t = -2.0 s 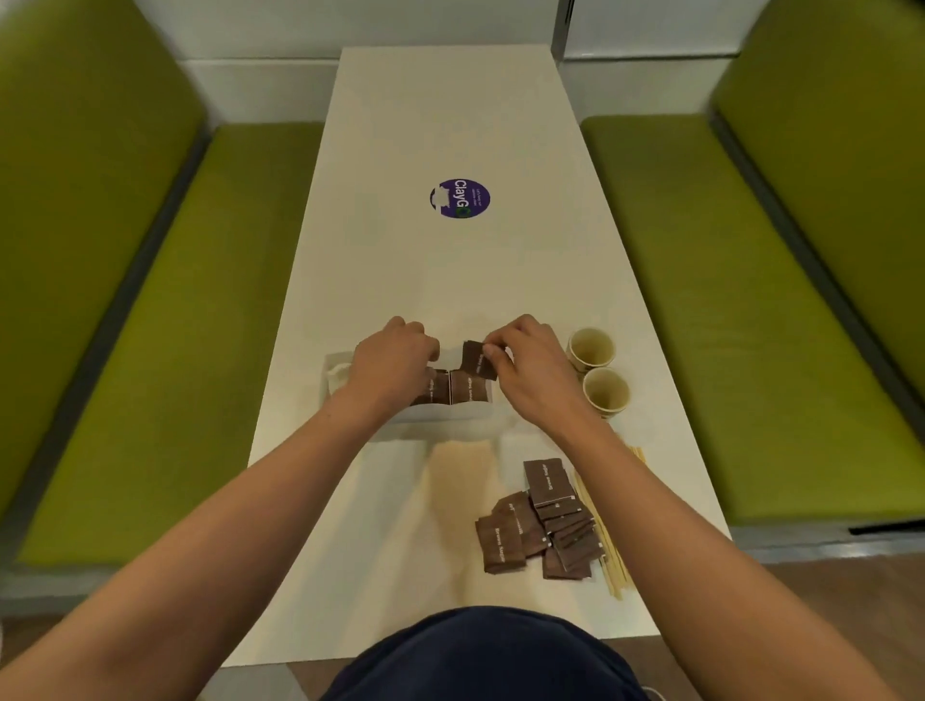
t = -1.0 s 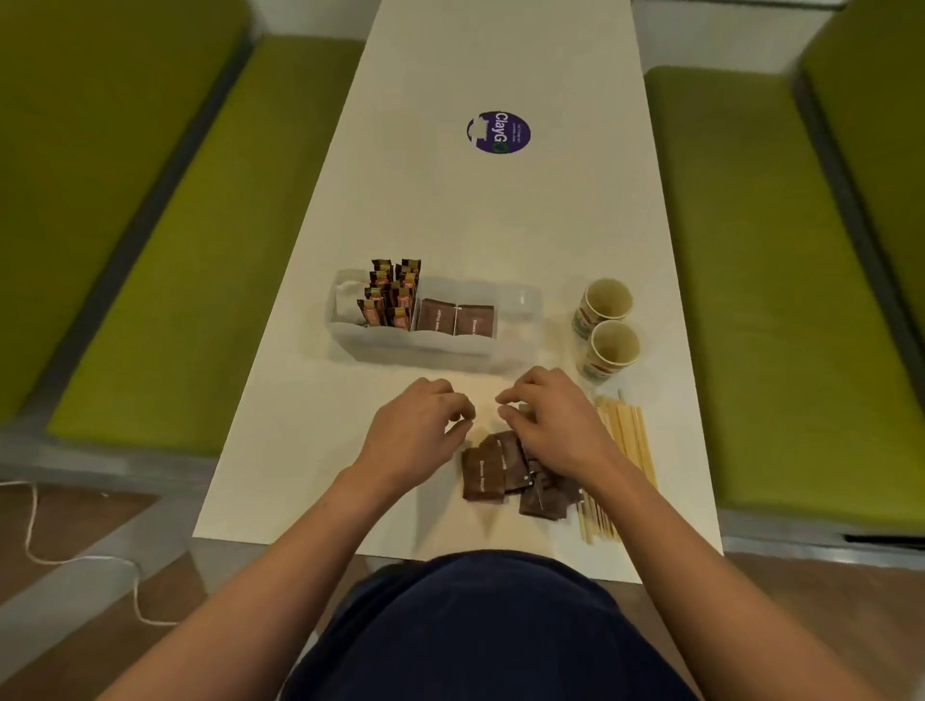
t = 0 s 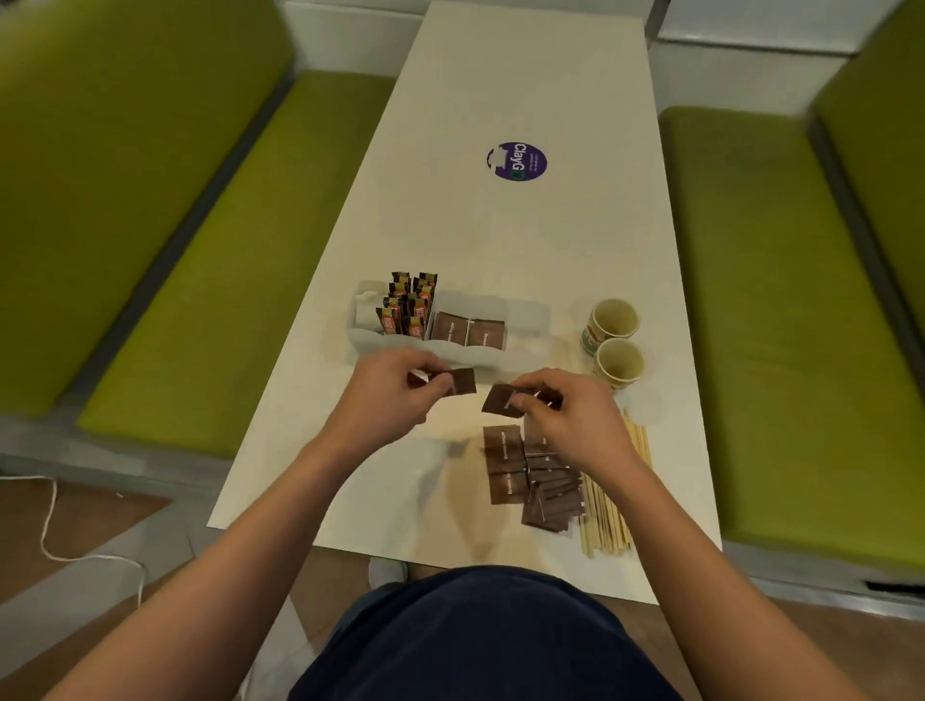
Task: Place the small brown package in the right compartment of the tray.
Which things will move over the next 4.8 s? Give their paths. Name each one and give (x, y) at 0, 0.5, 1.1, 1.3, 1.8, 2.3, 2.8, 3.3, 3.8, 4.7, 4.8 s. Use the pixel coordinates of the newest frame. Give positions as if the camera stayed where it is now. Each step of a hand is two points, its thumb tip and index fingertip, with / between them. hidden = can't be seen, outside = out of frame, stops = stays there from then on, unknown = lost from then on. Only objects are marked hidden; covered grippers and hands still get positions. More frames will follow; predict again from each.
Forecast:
brown sugar packet: (454, 382) (450, 322) (451, 327) (451, 327) (451, 327) (451, 327) (451, 327) (451, 327) hidden hidden hidden
brown sugar packet: (504, 400) (513, 328) (488, 320) (486, 333) (486, 333) (486, 333) (486, 333) (486, 333) (486, 333) hidden hidden
brown sugar packet: (503, 445) (503, 445) (503, 445) (503, 445) (503, 445) (512, 442) (513, 449) (459, 302) (456, 328) stops
brown sugar packet: (542, 430) (542, 430) (542, 430) (542, 430) (542, 430) (533, 429) (540, 434) (535, 360) (514, 312) (486, 333) (486, 333)
left hand: (447, 375)/(452, 376) (439, 301)/(448, 304) (438, 298)/(440, 293) (445, 320)/(441, 324) (502, 420)/(496, 413) (507, 445)/(498, 435) (512, 440)/(501, 433) (455, 287)/(456, 289) (453, 314)/(449, 312) (443, 359)/(447, 348) (465, 378)/(466, 366)
right hand: (517, 397)/(511, 386) (536, 330)/(532, 324) (500, 295)/(497, 299) (497, 306)/(497, 298) (539, 411)/(535, 400) (535, 441)/(532, 427) (548, 413)/(544, 412) (547, 365)/(544, 354) (530, 308)/(527, 307) (514, 328)/(510, 325) (524, 357)/(519, 351)

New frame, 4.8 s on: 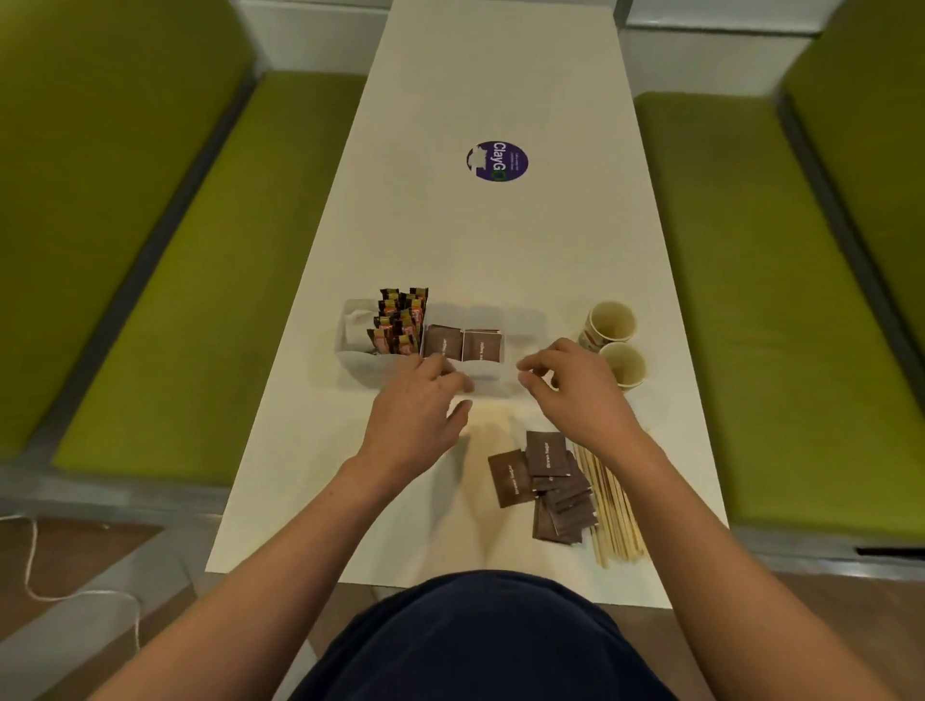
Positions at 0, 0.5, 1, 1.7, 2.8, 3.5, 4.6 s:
brown sugar packet: (512, 477) (520, 481) (499, 436) (443, 336) (443, 343) (443, 343) hidden
brown sugar packet: (546, 452) (545, 456) (537, 456) (508, 322) (483, 345) stops
brown sugar packet: hidden hidden hidden (543, 452) (543, 452) (544, 454) (447, 331)
brown sugar packet: hidden hidden hidden hidden (563, 473) (565, 477) (530, 369)
left hand: (467, 398)/(466, 385) (527, 494)/(517, 464) (486, 435)/(487, 418) (443, 311)/(450, 313) (457, 392)/(460, 372) (533, 464)/(539, 444) (437, 303)/(442, 305)
right hand: (525, 371)/(519, 364) (543, 479)/(534, 444) (547, 445)/(537, 434) (529, 327)/(525, 321) (529, 367)/(524, 361) (561, 482)/(549, 443) (550, 368)/(545, 359)

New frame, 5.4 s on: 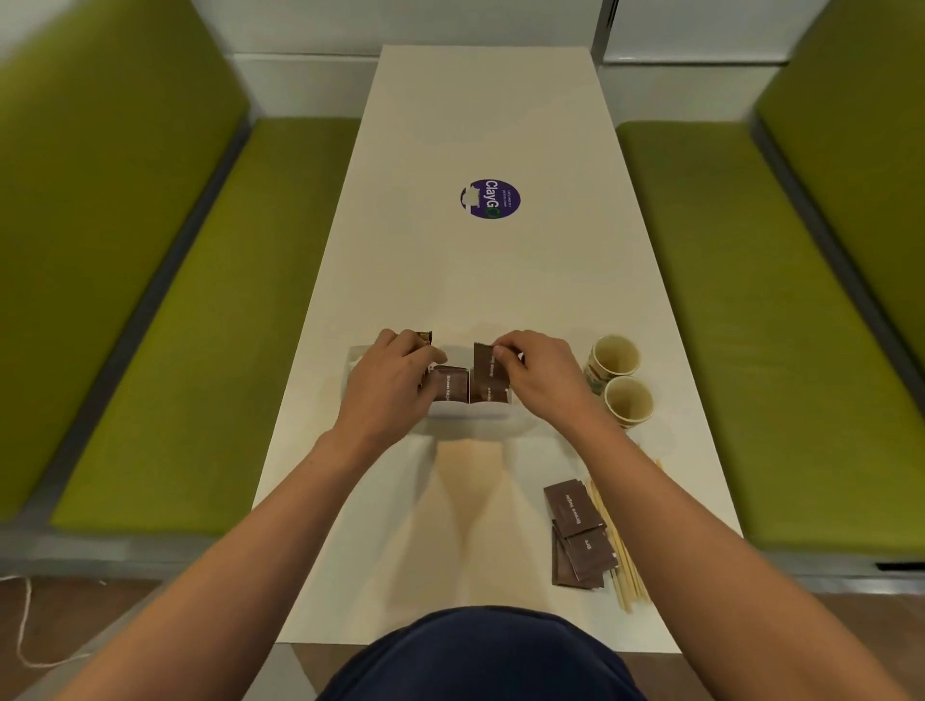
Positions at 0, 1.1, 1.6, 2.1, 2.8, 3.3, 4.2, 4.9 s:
brown sugar packet: (572, 507) (575, 509) (550, 488) (502, 441) (457, 384) stops
brown sugar packet: hidden hidden (579, 498) (559, 482) (509, 380) (484, 382) (491, 385) (491, 385)
brown sugar packet: hidden hidden hidden hidden (569, 518) (569, 518) (566, 511) (553, 490)
left hand: (429, 374)/(436, 361) (589, 536)/(589, 495) (539, 487)/(536, 477) (487, 439)/(492, 433) (433, 372)/(432, 379) (431, 381)/(432, 375) (573, 536)/(572, 502) (540, 502)/(532, 494)
right hand: (502, 348)/(492, 353) (604, 509)/(585, 491) (586, 521)/(566, 484) (579, 504)/(572, 492) (529, 378)/(524, 373) (497, 361)/(497, 363) (607, 512)/(588, 496) (593, 543)/(580, 535)

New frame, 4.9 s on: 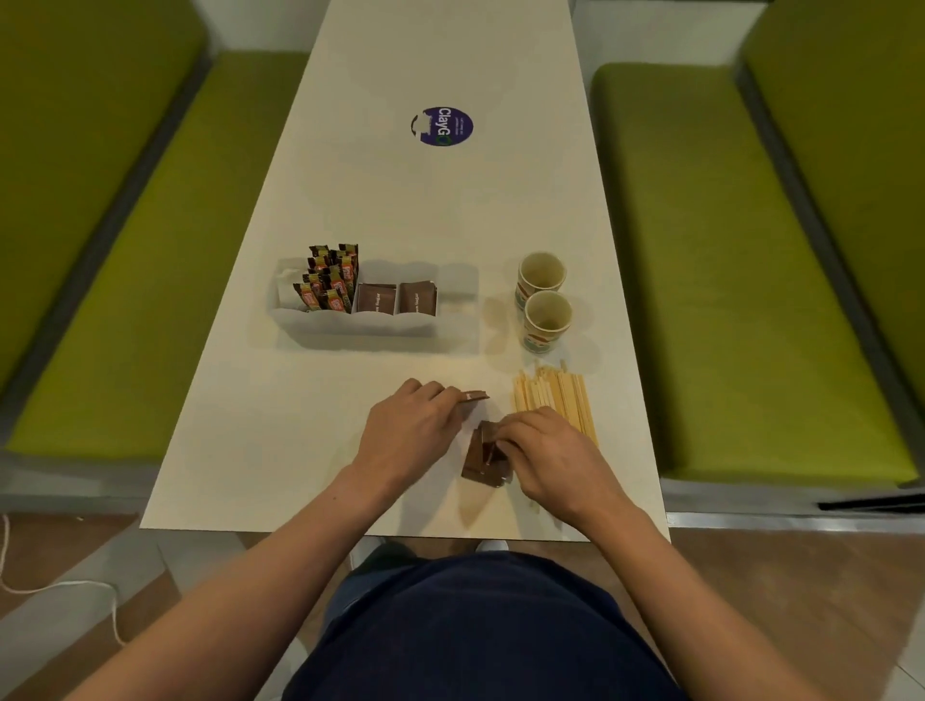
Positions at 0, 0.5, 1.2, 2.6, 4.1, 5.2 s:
brown sugar packet: (473, 397) (376, 252) (384, 299) (375, 297) hidden hidden
brown sugar packet: (493, 438) (477, 319) (424, 257) (416, 296) (416, 296) hidden
brown sugar packet: hidden (489, 449) (489, 449) (489, 452) (455, 329) (415, 297)
brown sugar packet: hidden hidden hidden (472, 471) (374, 285) (384, 299)
left hand: (456, 406)/(452, 402) (352, 238)/(356, 240) (338, 298)/(343, 290) (460, 434)/(466, 421) (360, 261)/(372, 259) (373, 280)/(378, 276)
right hand: (502, 442)/(494, 437) (503, 321)/(500, 304) (438, 242)/(434, 248) (484, 473)/(485, 435) (473, 336)/(468, 323) (415, 272)/(426, 268)

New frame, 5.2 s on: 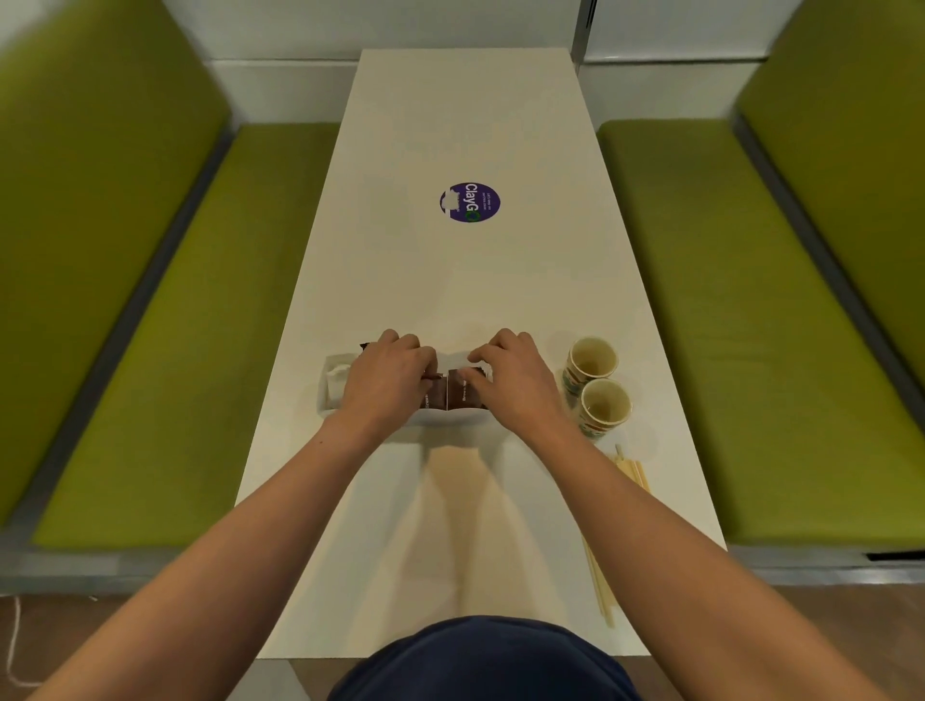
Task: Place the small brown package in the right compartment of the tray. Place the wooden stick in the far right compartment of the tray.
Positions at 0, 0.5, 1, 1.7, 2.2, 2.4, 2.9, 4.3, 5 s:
pile of wooden sticks: (614, 535) (614, 535) (628, 526) (538, 503) (530, 505) stops
wooden stir stick: hidden hidden hidden hidden hidden (490, 506) (478, 511) (488, 360) (495, 366)
wooden stir stick: hidden hidden hidden hidden hidden (561, 499) (569, 500) (515, 352) (519, 364)
left hand: (423, 374)/(427, 369) (489, 438)/(493, 422) (615, 526)/(583, 489) (521, 479)/(513, 473) (496, 478)/(497, 476) (495, 480)/(492, 479) (480, 487)/(480, 487) (488, 347)/(483, 344) (491, 379)/(485, 366)
right hand: (465, 365)/(473, 356) (591, 448)/(586, 437) (627, 508)/(634, 484) (534, 475)/(534, 479) (546, 471)/(548, 481) (550, 471)/(545, 478) (559, 470)/(553, 475) (517, 332)/(513, 339) (554, 417)/(548, 411)

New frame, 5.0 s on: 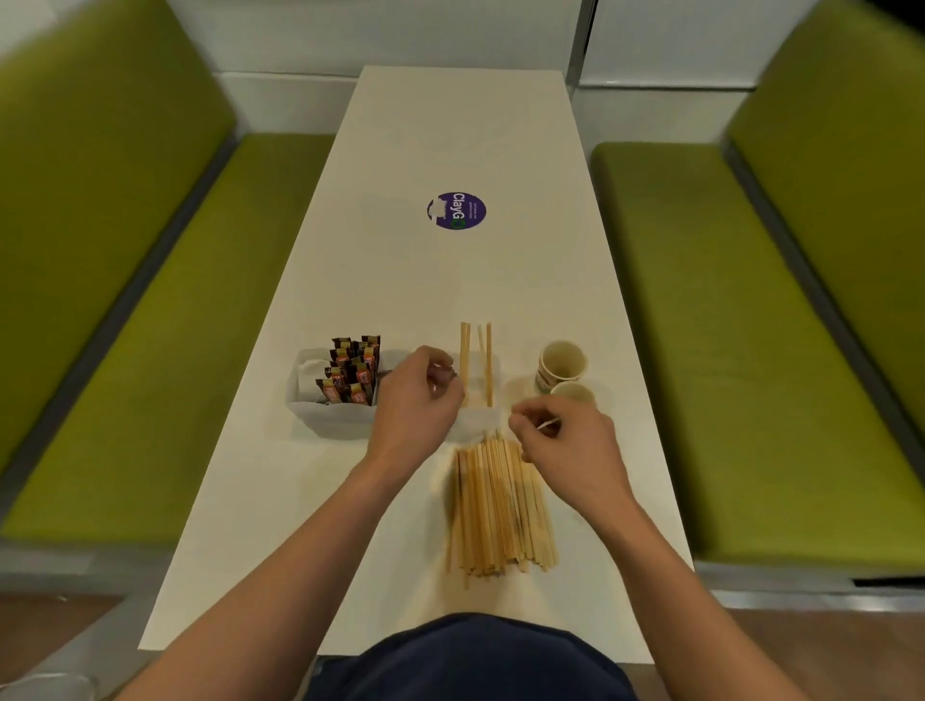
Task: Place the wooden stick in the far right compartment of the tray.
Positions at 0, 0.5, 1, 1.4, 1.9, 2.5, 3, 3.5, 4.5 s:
wooden stir stick: hidden (468, 505) (465, 482) (462, 343) (470, 360) (472, 364) (472, 364) (472, 364) hidden
wooden stir stick: hidden (512, 503) (520, 491) (515, 414) (504, 334) (485, 364) (480, 366) (480, 366) hidden
wooden stir stick: hidden hidden hidden hidden hidden hidden hidden (482, 506) (470, 353)
wooden stir stick: hidden hidden hidden hidden hidden hidden hidden (508, 500) (522, 418)
left hand: (457, 376)/(453, 363) (484, 486)/(474, 489) (463, 463)/(466, 470) (459, 332)/(463, 340) (469, 356)/(468, 358) (459, 363)/(459, 360) (481, 469)/(468, 478) (480, 489)/(482, 493) (469, 341)/(471, 337)
right hand: (517, 415)/(512, 410) (506, 481)/(513, 483) (515, 463)/(512, 470) (516, 413)/(517, 421) (509, 334)/(504, 336) (497, 362)/(499, 387) (510, 479)/(518, 474) (511, 491)/(510, 492) (525, 418)/(522, 418)

